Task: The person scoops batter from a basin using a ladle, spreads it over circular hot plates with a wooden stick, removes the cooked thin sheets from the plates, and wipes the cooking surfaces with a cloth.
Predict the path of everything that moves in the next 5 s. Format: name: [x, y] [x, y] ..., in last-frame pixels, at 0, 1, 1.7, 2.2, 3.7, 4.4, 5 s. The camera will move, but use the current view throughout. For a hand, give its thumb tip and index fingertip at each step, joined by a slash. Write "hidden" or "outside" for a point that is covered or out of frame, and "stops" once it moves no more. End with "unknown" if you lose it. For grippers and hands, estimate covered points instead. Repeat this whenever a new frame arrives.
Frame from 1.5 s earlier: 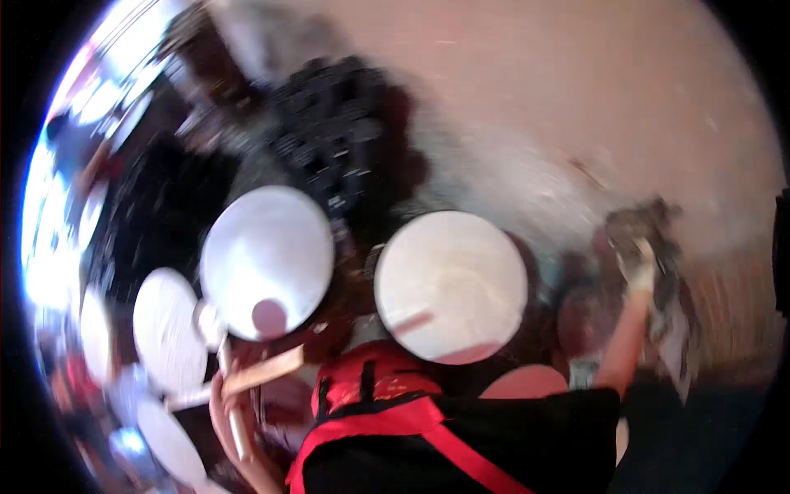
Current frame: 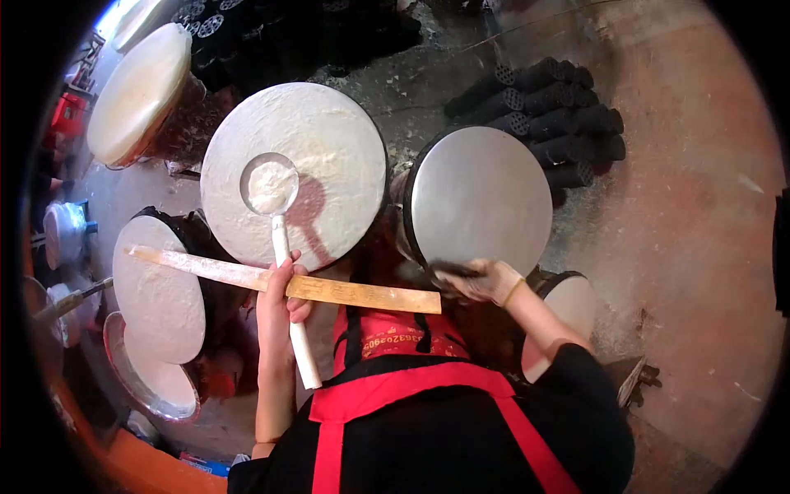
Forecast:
metal ladle with pale handle: [279, 235] [468, 368] [384, 409] [193, 378] [147, 436] [520, 276] [626, 159]
long flat wooden stick: [284, 284] [460, 384] [370, 452] [174, 359] [135, 385] [555, 226] [621, 173]
dark wiping cloth: [454, 273] [622, 361] hidden hidden hidden [660, 315] [660, 315]
left hand: [285, 263]/[296, 254] [457, 377]/[468, 373] [391, 419]/[396, 399] [197, 382]/[191, 371] [147, 437]/[154, 437] [476, 322]/[490, 319] [616, 171]/[615, 157]
right hand: [464, 261]/[445, 274] [637, 387]/[638, 381] [447, 416]/[415, 407] [229, 354]/[210, 351] [212, 369]/[180, 371] [549, 291]/[533, 278] [614, 211]/[612, 200]

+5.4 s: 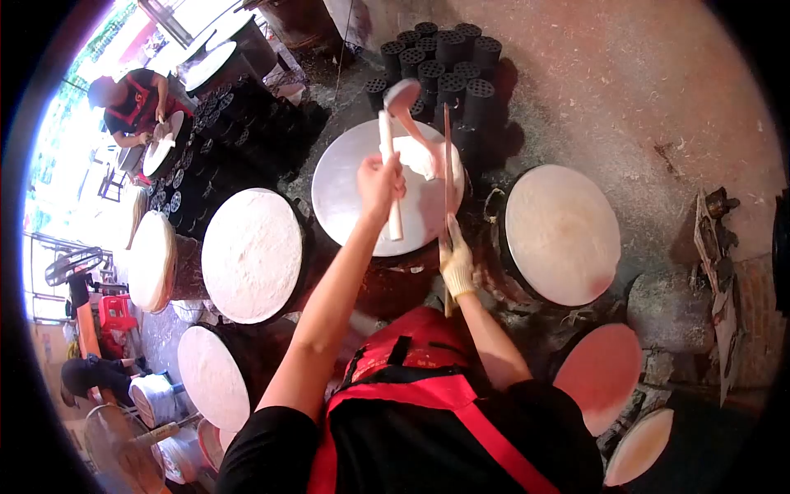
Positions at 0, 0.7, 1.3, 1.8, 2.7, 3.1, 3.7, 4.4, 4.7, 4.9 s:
metal ladle with pale handle: [386, 133] [281, 161] [277, 293] [296, 316] [332, 338] [326, 325] [270, 350] [248, 382] [258, 379] [269, 373]
long flat wooden stick: [448, 198] [411, 186] [398, 198] [435, 179] [404, 183] [447, 216] [379, 268] [364, 273] [326, 276] [393, 270]
left hand: [399, 155]/[389, 160] [272, 193]/[296, 197] [308, 323]/[307, 328] [305, 330]/[327, 345] [347, 347]/[364, 341] [321, 339]/[355, 335] [280, 368]/[295, 369] [259, 398]/[272, 396] [264, 396]/[283, 396] [281, 390]/[297, 389]
right hand: [445, 232]/[447, 218] [402, 193]/[406, 187] [397, 217]/[400, 207] [442, 206]/[437, 190] [453, 189]/[442, 184] [503, 231]/[489, 226] [380, 304]/[376, 291] [360, 288]/[371, 273] [328, 290]/[333, 277] [399, 291]/[403, 276]

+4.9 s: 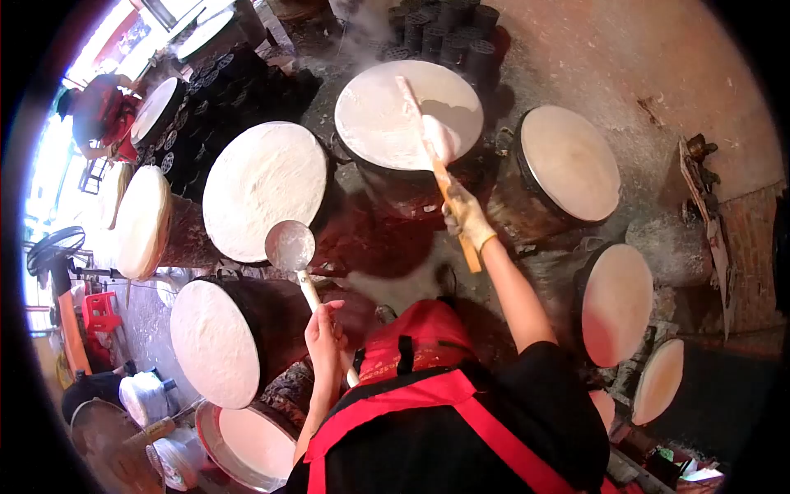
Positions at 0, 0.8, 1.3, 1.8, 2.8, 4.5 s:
metal ladle with pale handle: [306, 285] [389, 219] [391, 207] [402, 201] [351, 220] [657, 397]
long flat wooden stick: [438, 170] [432, 125] [482, 139] [457, 134] [413, 210] [658, 445]
thin round cooked sheet: [601, 408] [601, 408] [601, 408] [601, 408] [601, 408] [601, 446]
left hand: [322, 305]/[340, 305] [395, 243]/[403, 236] [400, 222]/[406, 225] [407, 211]/[412, 215] [355, 233]/[354, 239] [656, 397]/[651, 404]
right hand: [447, 189]/[446, 179] [458, 149]/[452, 137] [482, 160]/[482, 145] [480, 161]/[472, 154] [443, 265]/[445, 238] [637, 470]/[635, 466]

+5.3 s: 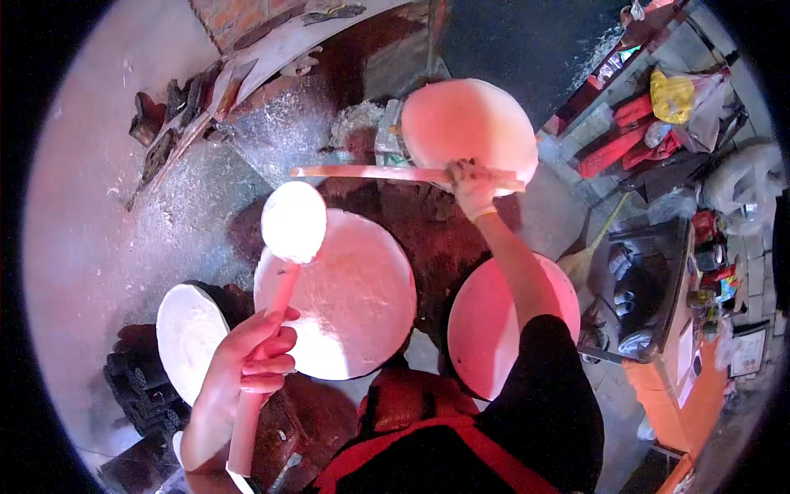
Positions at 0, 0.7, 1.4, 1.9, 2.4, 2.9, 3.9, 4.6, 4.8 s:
metal ladle with pale handle: [284, 287] [635, 412] [573, 330] [482, 427] [411, 465] [415, 482] outside outside outside
long flat wooden stick: [407, 175] [589, 337] [580, 363] [562, 387] [562, 398] [560, 390] [559, 352] [552, 381] [574, 363]
left hand: [275, 316]/[296, 317] [626, 423]/[628, 421] [553, 354]/[556, 346] [492, 437]/[478, 419] [410, 461]/[423, 459] [416, 485]/[420, 475] outside outside outside
right hand: [467, 174]/[471, 161] [591, 369]/[578, 373] [559, 404]/[573, 388] [548, 410]/[552, 396] [552, 405]/[554, 392] [559, 400]/[556, 387] [586, 370]/[578, 360] [581, 395]/[571, 386] [582, 392]/[578, 381]

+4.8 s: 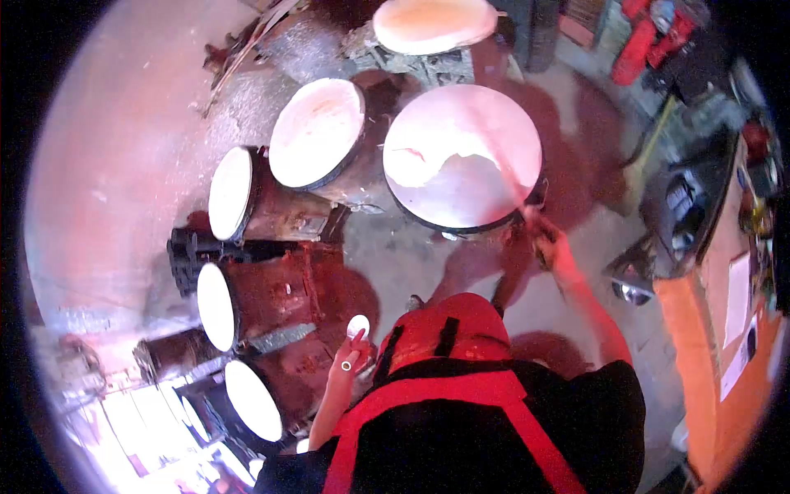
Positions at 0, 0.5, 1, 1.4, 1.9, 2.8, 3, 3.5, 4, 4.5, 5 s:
metal ladle with pale handle: [355, 336] [314, 291] [281, 331] [298, 318] [325, 310] [343, 290] [332, 278] [344, 283] [403, 210] [341, 239] [292, 298]
long flat wooden stick: [509, 179] [453, 256] [377, 189] [412, 229] [449, 232] [479, 218] [444, 229] [488, 229] [443, 253] [427, 245] [320, 221]
left hand: [360, 351]/[362, 335] [312, 286]/[324, 287] [282, 331]/[288, 331] [294, 317]/[305, 319] [326, 311]/[336, 312] [333, 296]/[350, 298] [326, 290]/[342, 294] [340, 296]/[349, 300] [406, 219]/[408, 218] [337, 244]/[345, 249] [291, 299]/[298, 300]
right hand: [530, 230]/[527, 215] [439, 301]/[449, 279] [363, 201]/[377, 187] [395, 245]/[404, 235] [442, 260]/[447, 247] [473, 244]/[486, 226] [440, 252]/[451, 233] [477, 237]/[486, 225] [434, 279]/[446, 264] [438, 291]/[449, 269] [363, 281]/[362, 252]

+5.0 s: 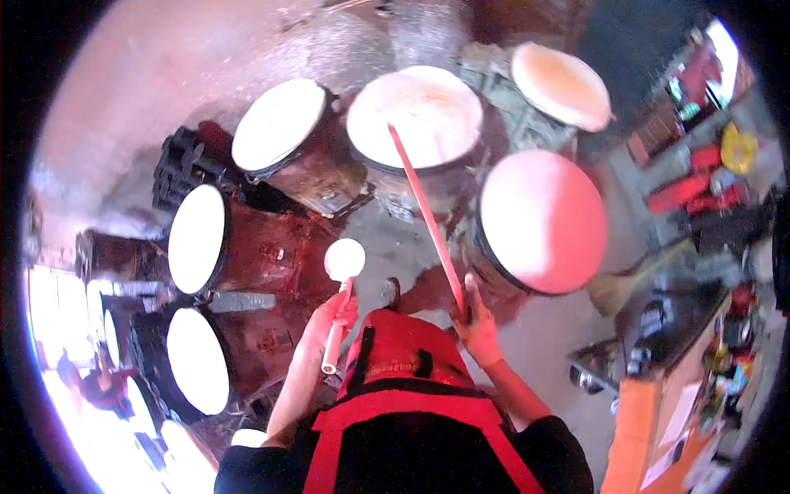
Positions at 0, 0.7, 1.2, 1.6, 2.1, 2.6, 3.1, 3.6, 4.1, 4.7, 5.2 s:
metal ladle with pale handle: [344, 290] [259, 182] [298, 141] [336, 114] [332, 119] [261, 104] [219, 128] [222, 118] [233, 111] [252, 88] [248, 95]
long flat wooden stick: [431, 225] [308, 116] outside [597, 110] [436, 87] [218, 129] [212, 140] [215, 130] [229, 123] [245, 99] [237, 106]
dark wiping cloth: hidden hidden hidden outside outside outside outside [333, 4] [360, 69] [354, 124] [336, 14]
thin round cooked sheet: [415, 116] [406, 113] [523, 30] [573, 68] [560, 84] [550, 77] stops
left hand: [342, 291]/[350, 295] [257, 186]/[266, 190] [291, 145]/[303, 147] [321, 120]/[339, 113] [320, 123]/[333, 128] [263, 106]/[269, 112] [218, 131]/[225, 133] [219, 121]/[227, 123] [229, 115]/[237, 118] [248, 89]/[256, 95] [243, 97]/[253, 102]
right hand: [454, 308]/[468, 280] [350, 130]/[354, 116] outside [590, 99]/[590, 100] [569, 112]/[568, 111] [278, 109]/[275, 108] outside/[360, 1] [331, 4]/[336, 7] [371, 73]/[355, 73] [366, 117]/[355, 122] [340, 11]/[340, 10]

